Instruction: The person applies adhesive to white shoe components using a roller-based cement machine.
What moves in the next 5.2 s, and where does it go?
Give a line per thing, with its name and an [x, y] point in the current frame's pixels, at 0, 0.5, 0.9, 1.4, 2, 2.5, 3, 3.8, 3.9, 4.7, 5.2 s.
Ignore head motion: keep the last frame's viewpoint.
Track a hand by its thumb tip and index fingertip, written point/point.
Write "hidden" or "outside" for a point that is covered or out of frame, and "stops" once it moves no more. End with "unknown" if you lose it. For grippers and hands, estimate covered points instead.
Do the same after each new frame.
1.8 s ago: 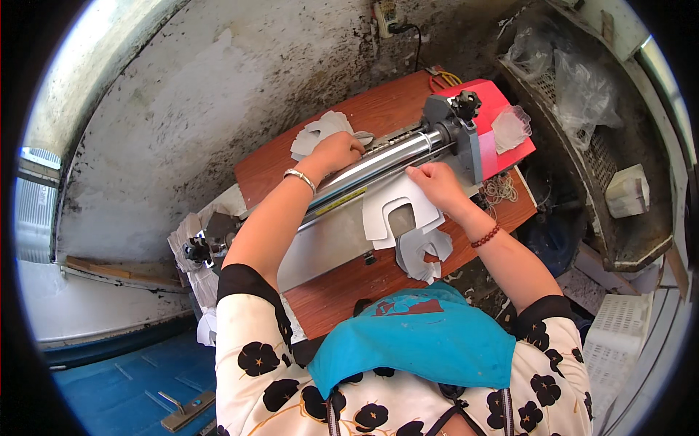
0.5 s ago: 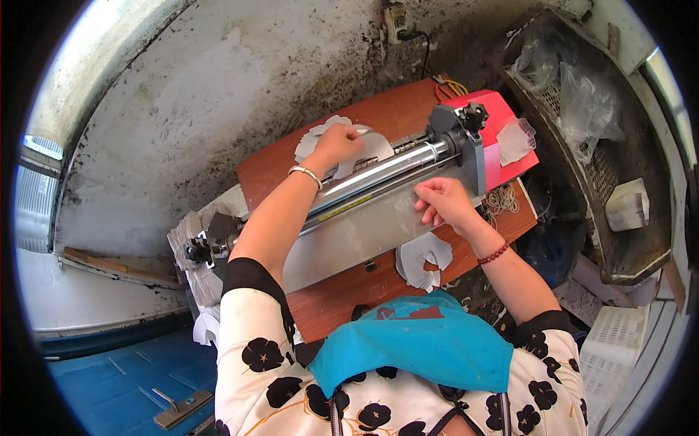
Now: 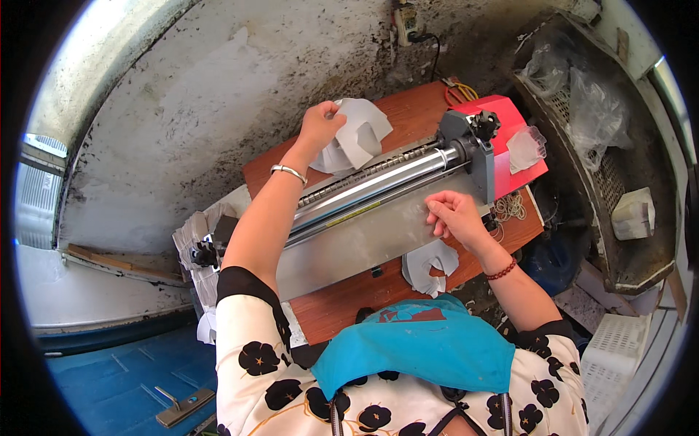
white U-shaped shoe piece: [360, 120] [362, 113] [353, 116] [339, 117] [346, 139] [336, 138] [336, 138] [330, 115] [326, 105] [342, 134] [342, 134]
left hand: [347, 115]/[345, 115] [335, 105]/[333, 84] [329, 115]/[334, 109] [319, 114]/[322, 112] [334, 156]/[339, 146] [360, 173]/[362, 168] [355, 178]/[361, 170] [322, 115]/[323, 111] [318, 111]/[319, 103] [354, 147]/[359, 141] [369, 168]/[372, 162]
right hand: [431, 203]/[428, 205] [433, 204]/[429, 205] [432, 208]/[427, 208] [433, 211]/[428, 211] [434, 219]/[430, 215] [435, 220]/[430, 216] [434, 222]/[429, 217] [433, 222]/[429, 217] [434, 221]/[430, 216] [455, 252]/[454, 248] [438, 260]/[444, 242]

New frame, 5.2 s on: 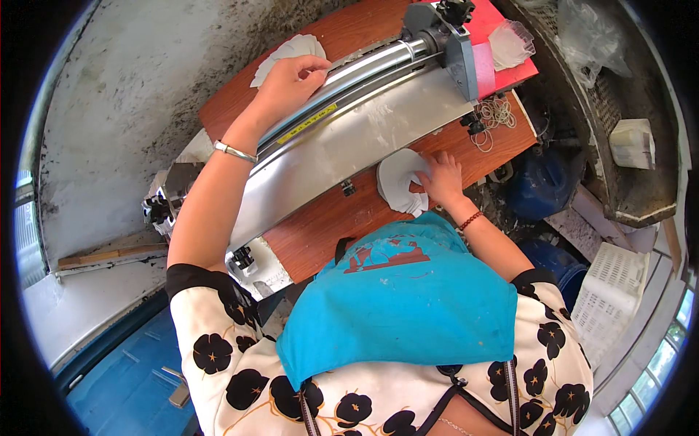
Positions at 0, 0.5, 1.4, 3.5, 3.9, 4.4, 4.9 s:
stack of white U-shaped shoe pieces: [401, 180] [400, 183] [395, 169] [383, 143] [365, 131] [378, 133] [370, 129]
white U-shaped shoe piece: hidden hidden [379, 120] [308, 40] [283, 55] hidden hidden
left hand: [321, 74]/[326, 68] [322, 74]/[327, 67] [341, 65]/[340, 71] [289, 34]/[296, 22] [337, 72]/[336, 74] [316, 47]/[333, 36] [327, 62]/[330, 61]
right hand: [421, 172]/[426, 153] [422, 176]/[421, 162] [409, 127]/[409, 144] [403, 107]/[406, 125] [391, 92]/[391, 111] [399, 102]/[400, 117] [393, 96]/[397, 117]

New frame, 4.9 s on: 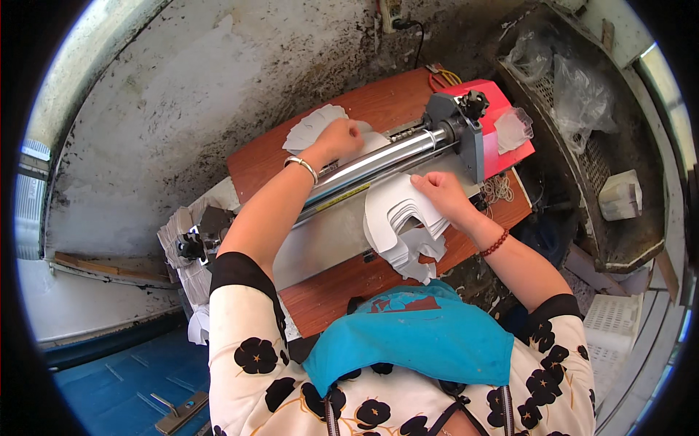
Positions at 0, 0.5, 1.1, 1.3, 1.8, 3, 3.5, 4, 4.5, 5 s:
stack of white U-shaped shoe pieces: [400, 207] [399, 208] [403, 208] [403, 208] [401, 202] [405, 210] [398, 211] [406, 212] [413, 215] [412, 204]
white U-shaped shoe piece: hidden [364, 134] [360, 114] [361, 117] [321, 124] hidden hidden hidden hidden hidden
white U-shaped shoe piece: hidden hidden hidden hidden hidden [369, 130] [365, 126] [360, 114] [367, 114] [316, 124]
left hand: [359, 137]/[361, 135] [366, 148]/[363, 148] [347, 116]/[350, 100] [357, 132]/[370, 125] [373, 147]/[367, 147] [377, 143]/[370, 151] [360, 126]/[356, 127] [342, 109]/[345, 98] [354, 124]/[362, 123] [364, 133]/[361, 126]
right hand: [417, 177]/[417, 195] [413, 175]/[417, 194] [418, 185]/[424, 195] [418, 179]/[424, 193] [418, 171]/[418, 189] [419, 175]/[419, 192] [416, 191]/[420, 197] [423, 185]/[426, 197] stops

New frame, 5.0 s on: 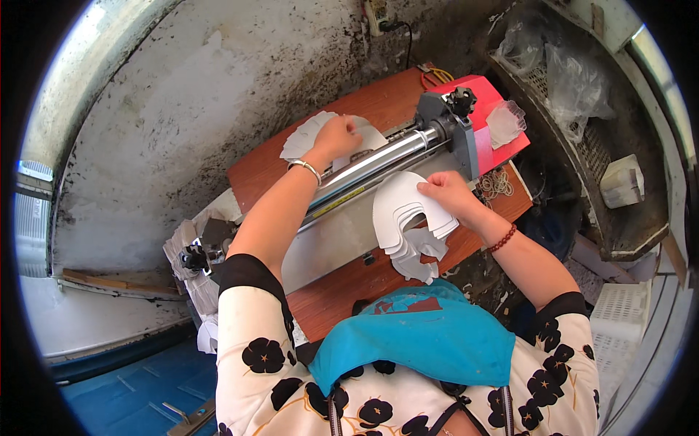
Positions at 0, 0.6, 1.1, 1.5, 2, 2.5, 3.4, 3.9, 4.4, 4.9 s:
white U-shaped shoe piece: hidden hidden hidden hidden hidden [378, 195] [364, 133] [338, 106] [347, 103] [327, 104]
left hand: [355, 138]/[352, 131] [359, 148]/[362, 143] [355, 144]/[362, 141] [366, 149]/[361, 151] [346, 130]/[344, 126] [359, 149]/[362, 147] [354, 138]/[349, 138] [329, 112]/[323, 111] [329, 108]/[319, 107] [310, 104]/[307, 94]
right hand: [418, 185]/[421, 196] [412, 177]/[415, 191] [406, 173]/[416, 190] [407, 172]/[415, 189] [409, 180]/[416, 194] [406, 172]/[420, 187] [411, 183]/[420, 195] stops

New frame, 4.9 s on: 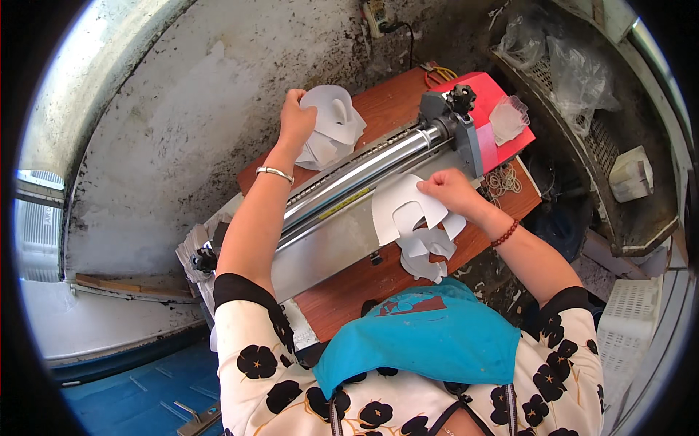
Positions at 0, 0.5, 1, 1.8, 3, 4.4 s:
bunch of white curved shoe pieces: [424, 253] [424, 253] [424, 253] [424, 253] [420, 254] [413, 220]
white U-shaped shoe piece: [331, 108] [334, 103] [313, 134] hidden hidden hidden
white U-shaped shoe piece: hidden hidden hidden [355, 115] [330, 137] [330, 137]
left hand: [314, 108]/[310, 99] [312, 115]/[327, 107] [353, 140]/[352, 135] [339, 124]/[336, 118] [341, 149]/[347, 140] [379, 145]/[376, 157]
right hand: [419, 185]/[431, 198] [420, 185]/[431, 198] [420, 182]/[426, 190] [434, 219]/[431, 220] [433, 245]/[433, 236] [423, 194]/[427, 204]

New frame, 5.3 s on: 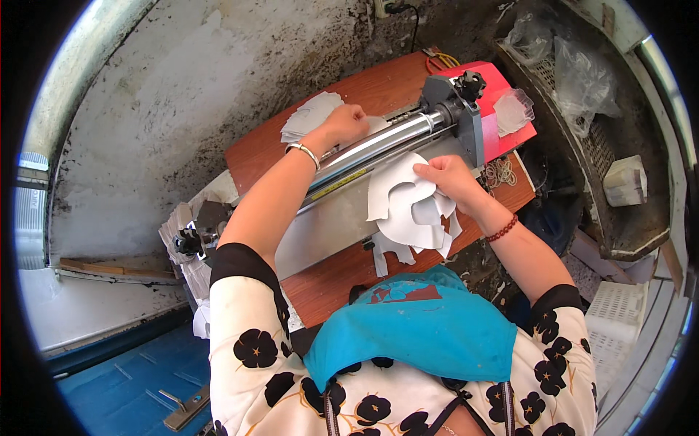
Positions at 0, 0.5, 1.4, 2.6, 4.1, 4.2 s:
left hand: [369, 130]/[365, 128] [367, 130]/[371, 129] [338, 102]/[351, 96] [368, 130]/[364, 133] [365, 126]/[361, 126] [361, 122]/[358, 119]
right hand: [416, 166]/[415, 180] [413, 161]/[412, 171] [422, 173]/[430, 183] [420, 161]/[415, 167] [420, 168]/[416, 175] [420, 168]/[416, 174]

